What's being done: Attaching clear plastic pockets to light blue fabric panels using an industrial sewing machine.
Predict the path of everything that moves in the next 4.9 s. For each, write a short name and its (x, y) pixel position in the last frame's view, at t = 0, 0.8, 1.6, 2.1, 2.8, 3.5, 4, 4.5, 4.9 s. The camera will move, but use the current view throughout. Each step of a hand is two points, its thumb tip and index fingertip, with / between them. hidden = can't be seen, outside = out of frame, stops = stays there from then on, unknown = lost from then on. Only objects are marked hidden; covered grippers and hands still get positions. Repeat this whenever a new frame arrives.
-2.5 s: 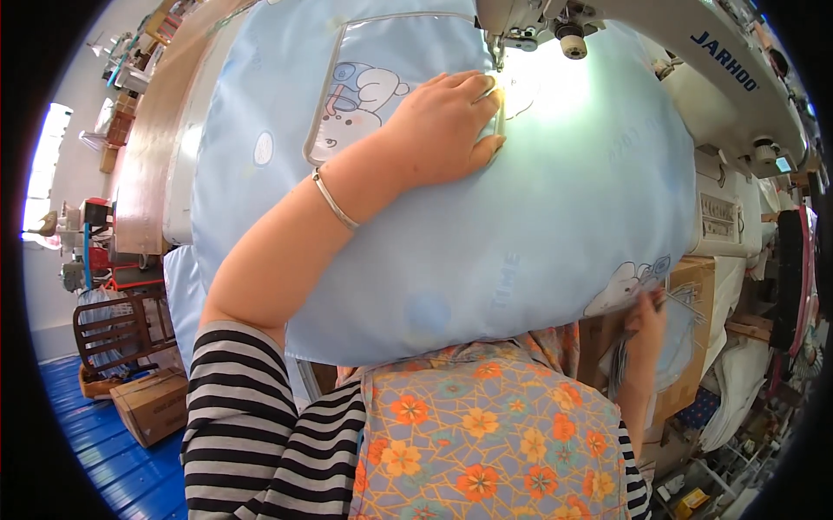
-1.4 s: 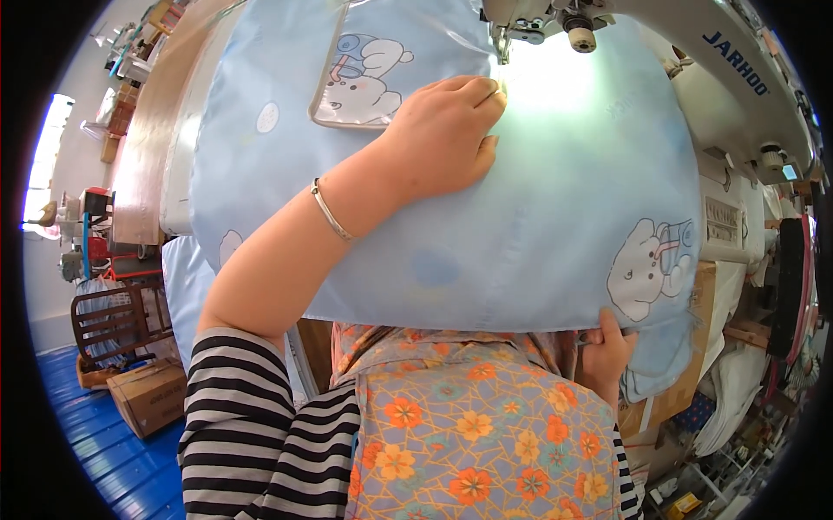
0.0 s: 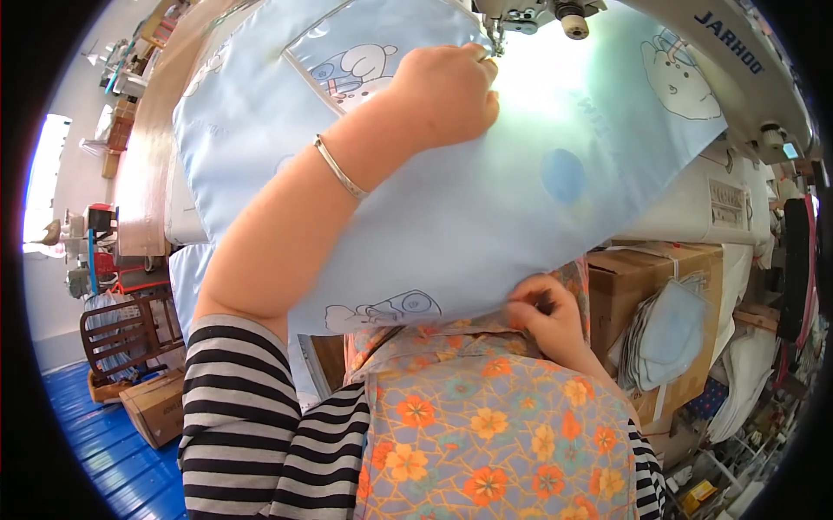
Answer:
light blue bear-print fabric panel: (436, 162) (429, 174) (412, 179) (417, 158) (415, 115) (377, 127) (344, 88) outside hidden
clear plastic pocket with gray trim: (377, 52) (375, 96) (389, 91) (395, 70) (393, 28) (367, 28) (370, 1) hidden hidden
small dark thread snips: hidden (709, 193) (525, 160) (527, 151) (525, 99) (588, 159) (632, 214) (587, 201) (625, 213)
left hand: (482, 92)/(479, 69) (487, 99)/(487, 78) (298, 175)/(310, 154) (288, 153)/(308, 131) (298, 92)/(316, 76) (369, 236)/(378, 187) (460, 220)/(470, 196) (432, 48)/(427, 37) (335, 270)/(329, 258)
right hand: (518, 304)/(524, 293) (682, 180)/(675, 172) (532, 147)/(511, 135) (534, 143)/(512, 121) (533, 92)/(509, 72) (598, 141)/(582, 115) (607, 184)/(596, 175) (567, 183)/(555, 173) (610, 191)/(602, 177)

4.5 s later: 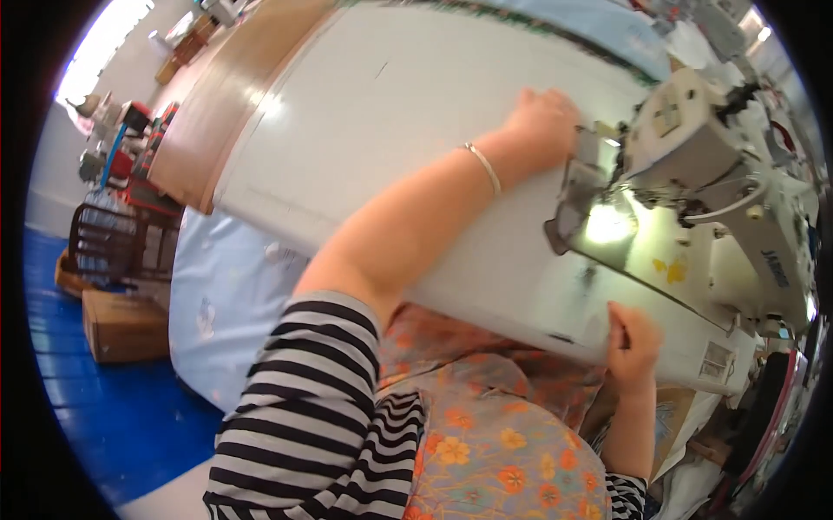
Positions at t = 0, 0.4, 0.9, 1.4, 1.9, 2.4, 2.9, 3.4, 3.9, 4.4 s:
light blue bear-print fabric panel: (228, 299) (228, 299) (238, 296) (321, 241) (446, 242) (497, 261) (505, 236) (493, 245) (510, 248) (489, 249)
clear plastic pocket with gray trim: (671, 462) (671, 462) (671, 462) (671, 462) (671, 462) (671, 462) (671, 462) (671, 462) (671, 462) (642, 448)
small dark thread snips: (623, 338) (644, 354) (659, 341) (620, 319) (569, 292) hidden hidden hidden hidden hidden
left hand: (555, 144)/(553, 129) (367, 291)/(365, 278) (258, 291)/(257, 293) (483, 90)/(492, 90) (588, 191)/(604, 171) (311, 101)/(295, 86) (310, 105)/(299, 94) (302, 94)/(292, 83) (407, 123)/(412, 83) (549, 330)/(601, 301)
right hand: (615, 318)/(611, 307) (640, 332)/(640, 319) (653, 321)/(654, 305) (573, 288)/(584, 245) (586, 289)/(575, 263) (643, 390)/(641, 376) (663, 372)/(666, 359) (671, 369)/(670, 354) (664, 383)/(670, 369) (614, 432)/(615, 432)

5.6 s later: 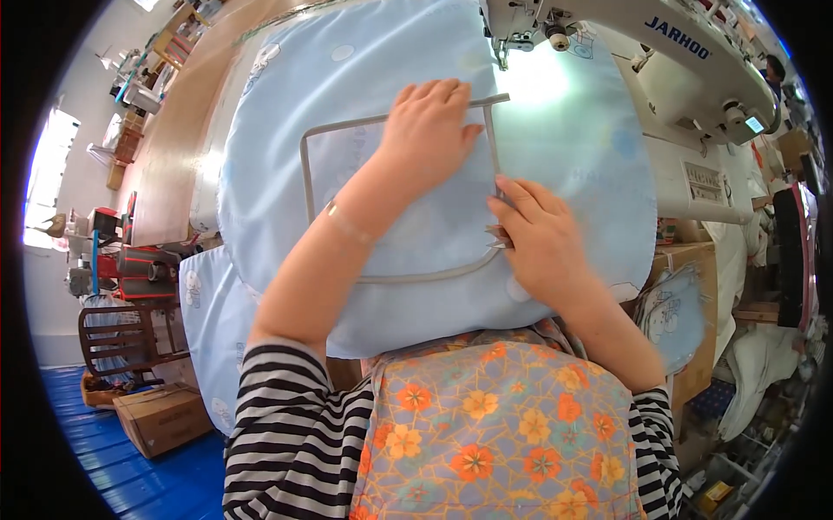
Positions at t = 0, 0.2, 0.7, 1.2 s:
clear plastic pocket with gray trim: (401, 198) (411, 190) (453, 198) (429, 177)
small dark thread snips: (500, 237) (522, 228) (563, 153) (545, 95)
left hand: (470, 116)/(465, 81) (483, 114)/(482, 110) (511, 134)/(513, 134) (455, 104)/(460, 98)
right hand: (509, 231)/(497, 202) (515, 217)/(504, 195) (534, 144)/(529, 132) (519, 107)/(524, 112)

